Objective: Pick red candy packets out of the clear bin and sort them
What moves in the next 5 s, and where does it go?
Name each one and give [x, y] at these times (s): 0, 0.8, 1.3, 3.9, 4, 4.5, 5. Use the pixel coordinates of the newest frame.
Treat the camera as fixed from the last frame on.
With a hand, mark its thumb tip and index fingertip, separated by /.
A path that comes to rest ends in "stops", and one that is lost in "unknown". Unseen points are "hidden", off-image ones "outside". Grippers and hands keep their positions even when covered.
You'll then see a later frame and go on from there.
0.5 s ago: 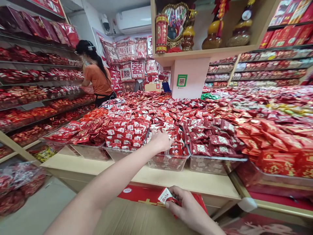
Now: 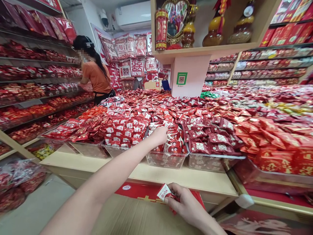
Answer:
red and white candy packet: [165, 193] [167, 182] [169, 146] hidden hidden hidden hidden
bunch of red and white candy packets: hidden hidden hidden outside outside [143, 171] [147, 161]
left hand: [166, 134]/[167, 134] [167, 179]/[169, 183] [147, 155]/[151, 151] outside outside [146, 165]/[147, 172] [146, 152]/[149, 153]
right hand: [167, 198]/[164, 195] [174, 183]/[174, 183] [175, 147]/[176, 142] [177, 145]/[176, 144] [173, 138]/[173, 140] [172, 139]/[173, 141] [168, 137]/[170, 140]

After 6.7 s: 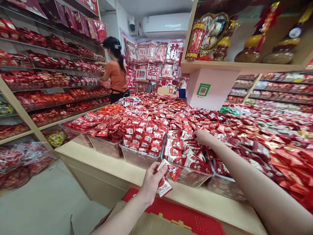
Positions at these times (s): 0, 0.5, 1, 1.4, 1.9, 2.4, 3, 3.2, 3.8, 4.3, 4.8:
left hand: [166, 166]/[164, 169] [168, 172]/[168, 170] [168, 171]/[166, 171] [168, 172]/[166, 173] [170, 174]/[168, 175] [170, 175]/[167, 176] stops
right hand: [197, 138]/[194, 139] [179, 148]/[178, 150] [189, 133]/[189, 133] [187, 135]/[184, 134] [177, 134]/[179, 134] [181, 140]/[178, 140] [179, 140]/[180, 140] [177, 139]/[180, 138] [187, 135]/[186, 135] [198, 146]/[194, 147] [194, 146]/[188, 143]

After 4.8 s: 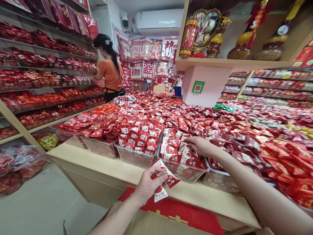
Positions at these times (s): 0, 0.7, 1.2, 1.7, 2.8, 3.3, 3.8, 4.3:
bunch of red and white candy packets: [164, 178] [164, 178] [163, 178] [162, 179] [164, 184] stops
left hand: [167, 175]/[165, 175] [168, 175]/[164, 175] [166, 174]/[164, 174] [166, 173]/[166, 174] [166, 173]/[168, 180] [165, 172]/[167, 179] [166, 174]/[167, 181] [166, 174]/[166, 182]
right hand: [190, 143]/[184, 141] [189, 149]/[185, 150] [189, 146]/[183, 147] [175, 178]/[174, 179] [193, 159]/[188, 159] [192, 149]/[188, 150] [191, 145]/[188, 147] [189, 143]/[188, 145]

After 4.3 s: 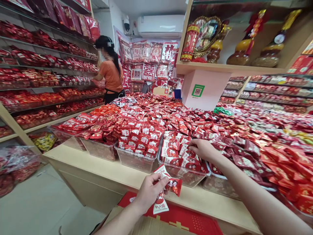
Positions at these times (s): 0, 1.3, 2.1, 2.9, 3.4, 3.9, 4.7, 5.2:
bunch of red and white candy packets: [166, 188] [162, 181] [158, 181] [159, 180] [165, 185] [161, 186] [162, 188] [163, 188]
left hand: [167, 177]/[167, 185] [161, 171]/[165, 176] [156, 166]/[163, 171] [160, 169]/[165, 172] [166, 176]/[161, 160] [165, 173]/[164, 170] [166, 175]/[165, 173] [166, 176]/[165, 174]
right hand: [190, 146]/[189, 148] [173, 168]/[174, 172] [179, 134]/[179, 131] [190, 137]/[189, 137] [178, 180]/[178, 182] [197, 157]/[194, 156] [194, 151]/[190, 151] [192, 144]/[187, 143]

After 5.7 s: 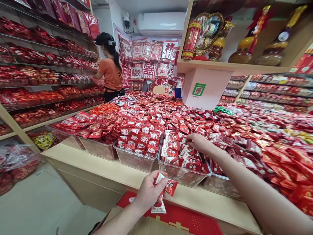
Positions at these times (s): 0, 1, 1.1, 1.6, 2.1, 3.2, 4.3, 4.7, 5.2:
left hand: [167, 178]/[166, 176] [162, 172]/[164, 175] [162, 170]/[162, 173] [164, 172]/[165, 174] [165, 173]/[166, 174] [165, 173]/[165, 174] [165, 175]/[166, 175] stops
right hand: [189, 143]/[187, 144] [176, 154]/[175, 157] [178, 140]/[174, 140] [173, 139]/[172, 138] [190, 148]/[191, 150] [189, 148]/[190, 152] [191, 148]/[189, 149] [186, 145]/[183, 146] [190, 141]/[188, 143]

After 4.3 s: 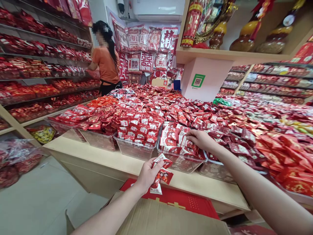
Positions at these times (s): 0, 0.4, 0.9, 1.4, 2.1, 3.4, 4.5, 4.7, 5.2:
right hand: [188, 137]/[186, 138] [183, 134]/[181, 136] [187, 130]/[185, 133] [185, 130]/[183, 129] [193, 127]/[192, 127] [171, 123]/[172, 124] [189, 124]/[188, 125] [187, 128]/[186, 129] [186, 139]/[189, 138]

